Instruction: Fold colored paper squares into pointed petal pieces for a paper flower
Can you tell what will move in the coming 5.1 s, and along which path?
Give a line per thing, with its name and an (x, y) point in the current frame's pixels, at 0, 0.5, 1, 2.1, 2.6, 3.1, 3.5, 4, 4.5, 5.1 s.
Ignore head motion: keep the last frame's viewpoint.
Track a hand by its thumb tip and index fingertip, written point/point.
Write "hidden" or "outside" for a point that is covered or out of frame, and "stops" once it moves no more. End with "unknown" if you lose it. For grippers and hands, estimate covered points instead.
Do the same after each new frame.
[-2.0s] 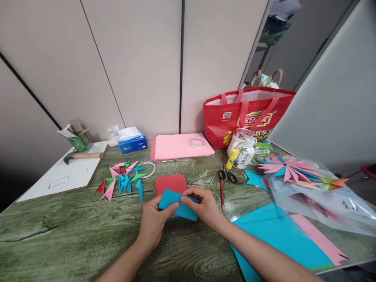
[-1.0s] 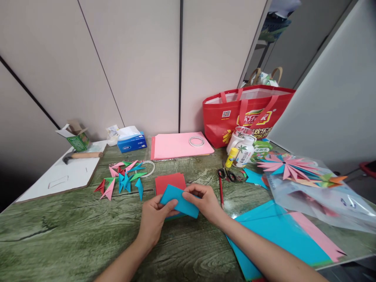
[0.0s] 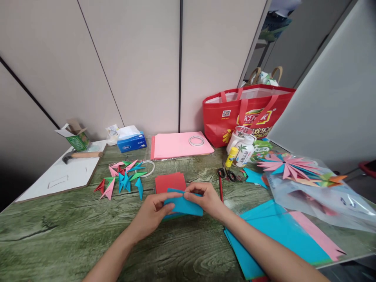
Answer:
small blue paper square: (183, 203) (181, 194) (181, 193) (174, 186) (178, 190) (180, 185) (181, 182) (173, 192) (180, 187) (178, 187)
left hand: (178, 205)/(183, 194) (174, 199)/(178, 192) (174, 201)/(178, 192) (168, 193)/(169, 182) (174, 200)/(177, 188) unknown
right hand: (184, 195)/(185, 198) (181, 205)/(186, 175) (180, 203)/(185, 182) (188, 193)/(186, 176) (185, 198)/(189, 172) (197, 176)/(193, 171) (187, 190)/(187, 188) (179, 205)/(177, 184) (188, 187)/(183, 181) (186, 198)/(181, 185)

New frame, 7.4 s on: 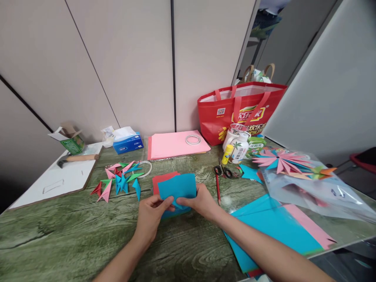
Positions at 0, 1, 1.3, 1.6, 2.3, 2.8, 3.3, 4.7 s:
small blue paper square: (177, 190) (171, 194) (171, 194) (171, 195) (174, 194) (176, 190) (178, 188) (173, 178)
left hand: (174, 199)/(173, 203) (175, 199)/(173, 208) (174, 200)/(173, 209) (175, 201)/(174, 211) (176, 200)/(170, 214) (178, 204)/(175, 205) (172, 198)/(169, 189) (169, 196)/(170, 185)
right hand: (177, 202)/(184, 199) (174, 212)/(174, 197) (174, 211)/(174, 199) (175, 210)/(173, 201) (180, 220)/(171, 202) (177, 210)/(179, 204) (181, 209)/(178, 197) (178, 197)/(179, 194)

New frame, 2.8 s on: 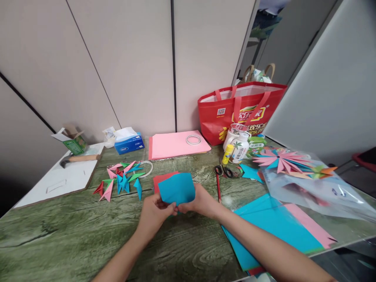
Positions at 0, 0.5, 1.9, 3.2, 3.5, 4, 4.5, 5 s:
small blue paper square: (177, 190) (179, 188) (174, 178) (176, 181) stops
left hand: (179, 204)/(176, 204) (173, 197)/(170, 189) (170, 196)/(170, 185) (179, 203)/(177, 190) (177, 200)/(177, 189) (179, 203)/(178, 192) (172, 196)/(173, 188) (179, 202)/(179, 196)
right hand: (178, 209)/(180, 203) (181, 208)/(179, 197) (178, 196)/(180, 193) (179, 193)/(178, 190) (180, 193)/(179, 189) (179, 194)/(178, 190) stops

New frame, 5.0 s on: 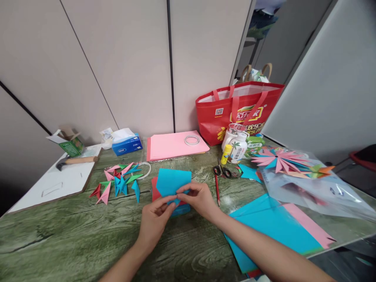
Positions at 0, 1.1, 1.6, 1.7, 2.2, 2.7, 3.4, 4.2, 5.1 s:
small blue paper square: (174, 184) (171, 182) (177, 174) (175, 174) (168, 183) (174, 186) stops
left hand: (177, 205)/(178, 198) (171, 200)/(171, 193) (159, 193)/(151, 174) (167, 196)/(163, 178) (164, 192)/(163, 182) (171, 199)/(170, 181) (176, 204)/(174, 188) (178, 204)/(175, 189) (179, 206)/(177, 192)
right hand: (176, 196)/(177, 194) (193, 175)/(191, 171) (182, 190)/(183, 187) (181, 191)/(181, 187) (181, 202)/(174, 197) (177, 207)/(178, 201) (176, 198)/(188, 191) (176, 199)/(181, 195) (175, 201)/(181, 196)

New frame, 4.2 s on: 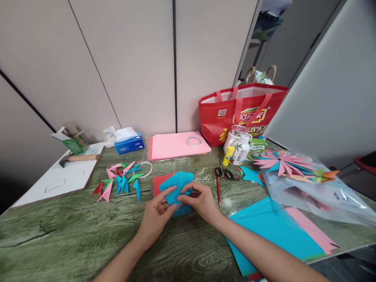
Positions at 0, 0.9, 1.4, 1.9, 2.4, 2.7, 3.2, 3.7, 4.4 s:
small blue paper square: (177, 189) (177, 188) (175, 188) (174, 186) (182, 197) (180, 183) (171, 189) (173, 193) (177, 192)
left hand: (180, 204)/(177, 189) (180, 206)/(179, 192) (178, 205)/(178, 192) (176, 204)/(177, 192) (178, 212)/(179, 210) (169, 195)/(167, 178) (165, 192)/(166, 186) (169, 194)/(168, 183) (178, 204)/(176, 188)
right hand: (177, 199)/(182, 195) (177, 200)/(182, 196) (180, 203)/(179, 194) (185, 194)/(185, 185) (186, 188)/(183, 186) (186, 185)/(184, 183) (189, 200)/(176, 191) (184, 204)/(177, 200) (177, 202)/(186, 193)

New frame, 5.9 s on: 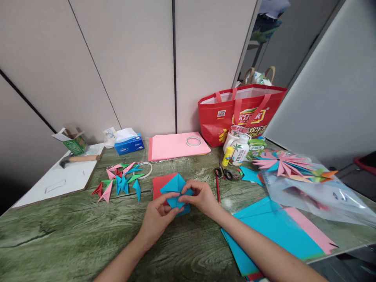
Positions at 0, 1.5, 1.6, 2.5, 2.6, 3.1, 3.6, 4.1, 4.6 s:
small blue paper square: (177, 192) (172, 189) (172, 188) (177, 200) (176, 200) (178, 199) (179, 195) stops
left hand: (183, 209)/(181, 195) (178, 205)/(177, 193) (177, 205)/(177, 195) (174, 201)/(174, 189) (174, 201)/(174, 190) (176, 202)/(174, 187) (173, 200)/(173, 190) (173, 200)/(174, 189) (170, 196)/(170, 185)
right hand: (178, 201)/(182, 195) (188, 191)/(184, 177) (186, 193)/(182, 183) (183, 194)/(178, 194) (182, 201)/(176, 193) (181, 204)/(179, 194) (181, 201)/(181, 189) (181, 199)/(181, 188) (185, 201)/(179, 192)

